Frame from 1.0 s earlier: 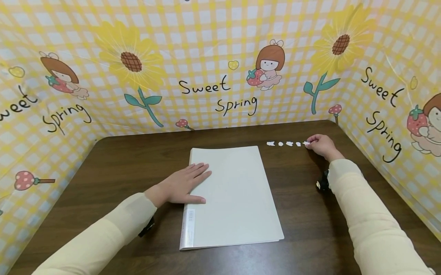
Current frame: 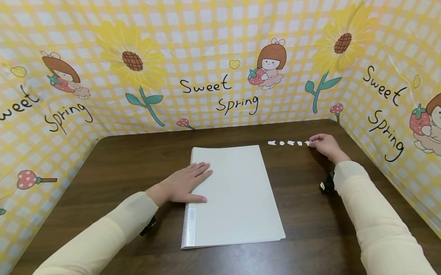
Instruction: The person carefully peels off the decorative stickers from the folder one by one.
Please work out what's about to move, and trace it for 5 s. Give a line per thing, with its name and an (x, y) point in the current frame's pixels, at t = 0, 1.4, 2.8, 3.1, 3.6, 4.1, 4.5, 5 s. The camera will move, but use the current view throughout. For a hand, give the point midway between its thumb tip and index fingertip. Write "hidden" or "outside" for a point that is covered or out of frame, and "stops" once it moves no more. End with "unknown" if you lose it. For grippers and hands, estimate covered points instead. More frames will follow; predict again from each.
right hand: (300, 142) (279, 149) (227, 187) (223, 192) (220, 194) (217, 194) (217, 195) unknown

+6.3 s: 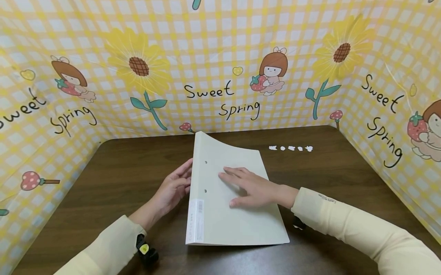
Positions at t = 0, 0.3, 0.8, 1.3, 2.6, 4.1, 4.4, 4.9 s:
white folder: (234, 194) (238, 193) (239, 189) (236, 188) (223, 184) (227, 191) (228, 192) (228, 195)
left hand: (187, 168) (190, 164) (196, 159) (206, 154) (212, 136) (202, 177) (197, 185) (197, 186)
right hand: (217, 187) (214, 176) (212, 167) (212, 160) (221, 135) (248, 161) (249, 164) (248, 168)

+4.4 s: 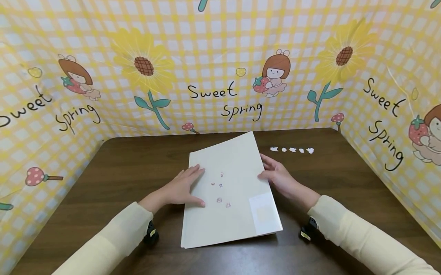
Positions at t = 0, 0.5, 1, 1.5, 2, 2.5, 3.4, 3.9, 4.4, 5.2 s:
right hand: (250, 164) (250, 169) (251, 171) (251, 171) (238, 177) (224, 202) (222, 208) stops

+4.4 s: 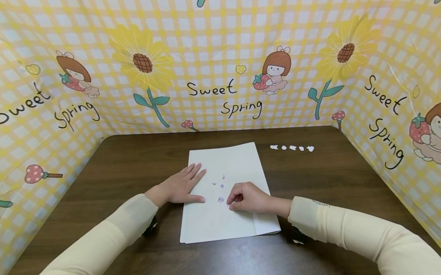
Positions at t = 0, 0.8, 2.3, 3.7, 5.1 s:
small round purple sticker: (229, 205) (229, 204) (229, 205) (235, 200) (272, 154)
right hand: (222, 206) (222, 206) (221, 205) (229, 198) (264, 153)

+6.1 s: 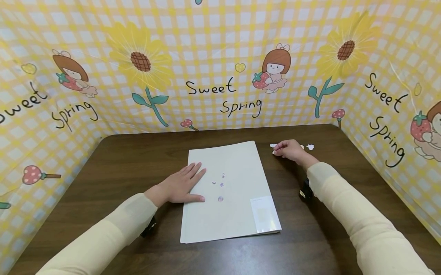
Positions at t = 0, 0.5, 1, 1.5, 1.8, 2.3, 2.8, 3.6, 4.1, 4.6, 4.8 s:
right hand: (266, 152) (266, 153) (266, 153) (266, 152) (265, 150) (253, 153) (229, 165) (218, 173) (217, 176) stops

